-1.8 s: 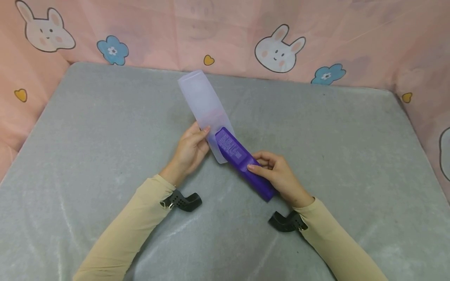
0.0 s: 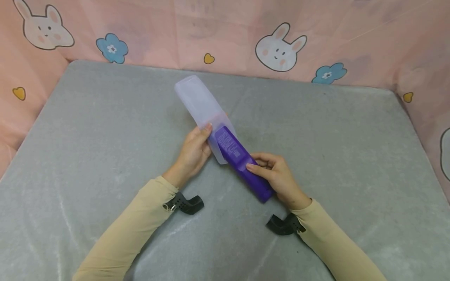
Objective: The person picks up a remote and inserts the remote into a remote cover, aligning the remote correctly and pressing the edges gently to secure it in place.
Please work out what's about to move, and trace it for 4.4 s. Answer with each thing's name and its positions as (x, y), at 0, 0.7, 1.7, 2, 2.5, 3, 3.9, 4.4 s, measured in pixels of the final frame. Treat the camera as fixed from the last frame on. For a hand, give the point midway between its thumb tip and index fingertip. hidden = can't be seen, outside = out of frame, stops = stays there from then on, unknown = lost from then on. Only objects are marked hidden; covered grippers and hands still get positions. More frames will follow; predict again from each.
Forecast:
purple remote control: (243, 163) (239, 163) (237, 163) (236, 162) (235, 162) (236, 162) (234, 157) (231, 156)
translucent silicone remote cover: (207, 117) (211, 114) (214, 115) (217, 115) (208, 120) (209, 119) (207, 114) (203, 112)
right hand: (251, 162) (247, 166) (245, 166) (245, 166) (244, 166) (246, 165) (245, 166) (243, 169)

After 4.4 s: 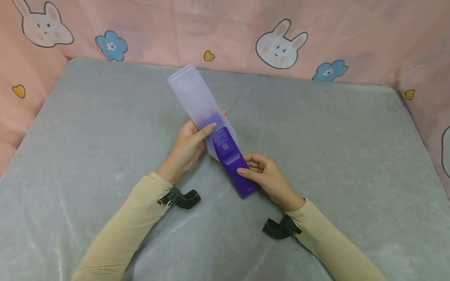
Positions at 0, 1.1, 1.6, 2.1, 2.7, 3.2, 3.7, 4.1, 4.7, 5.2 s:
purple remote control: (231, 155) (232, 154) (231, 154) (229, 152) (221, 142) (222, 144) stops
translucent silicone remote cover: (203, 110) (208, 113) (209, 114) (207, 112) (195, 103) (197, 104) (198, 105) (199, 106) (201, 107) (203, 109)
left hand: (223, 119) (226, 120) (228, 121) (225, 119) (215, 111) (216, 112) unknown

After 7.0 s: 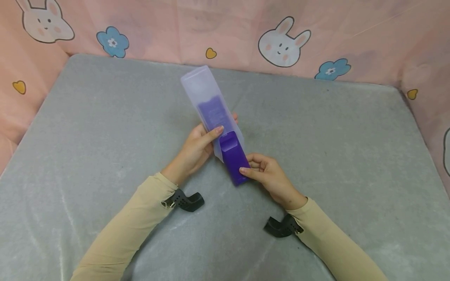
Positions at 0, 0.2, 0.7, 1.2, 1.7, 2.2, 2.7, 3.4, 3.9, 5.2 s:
purple remote control: (226, 140) (226, 140) (226, 140) (220, 134) stops
translucent silicone remote cover: (213, 112) (214, 113) (214, 114) (206, 107) (205, 106) (204, 106) (206, 106) (207, 107) (209, 108) (214, 112)
left hand: (232, 121) (233, 122) (232, 122) (225, 116) (223, 113) (223, 114) (223, 114) (225, 115) (228, 118) (233, 122)

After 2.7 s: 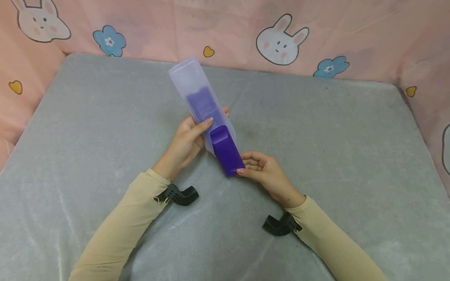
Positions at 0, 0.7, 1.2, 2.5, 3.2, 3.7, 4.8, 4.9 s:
translucent silicone remote cover: (203, 105) (204, 106) (206, 107) (211, 111) (208, 118) (207, 119) (211, 118) (211, 118)
left hand: (221, 113) (223, 114) (226, 116) (231, 121) (220, 117) (216, 114) (221, 116) unknown

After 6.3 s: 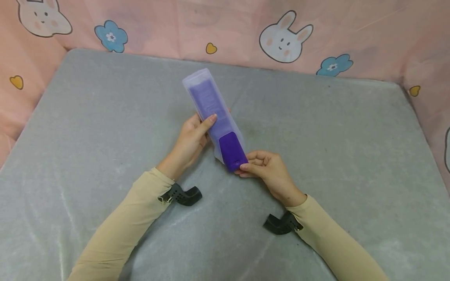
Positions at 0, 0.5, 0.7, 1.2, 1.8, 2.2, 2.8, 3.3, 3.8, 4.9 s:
translucent silicone remote cover: (214, 116) (215, 117) (216, 118) (218, 120) (219, 122) stops
left hand: (224, 113) (226, 114) (227, 115) (229, 117) (231, 119) stops

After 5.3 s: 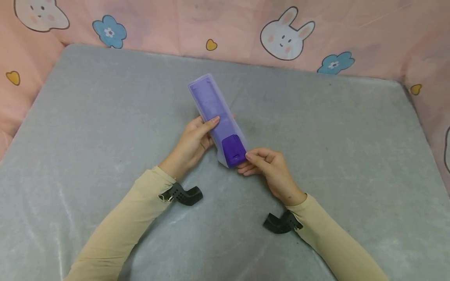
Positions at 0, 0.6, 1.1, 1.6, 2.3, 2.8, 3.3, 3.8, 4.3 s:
purple remote control: (219, 122) (221, 124) (225, 128) (227, 132) (229, 139) (225, 132) (228, 135) (228, 134) (223, 131)
translucent silicone remote cover: (218, 120) (220, 123) (224, 126) (226, 130) (229, 137) (225, 131) (227, 133) (227, 133) (223, 131)
left hand: (227, 116) (229, 118) (234, 122) (234, 122) (237, 127) (232, 122) stops
right hand: (250, 157) (254, 153) (253, 156) (253, 156) (251, 159) (255, 157) (251, 158) (252, 160) (252, 166)

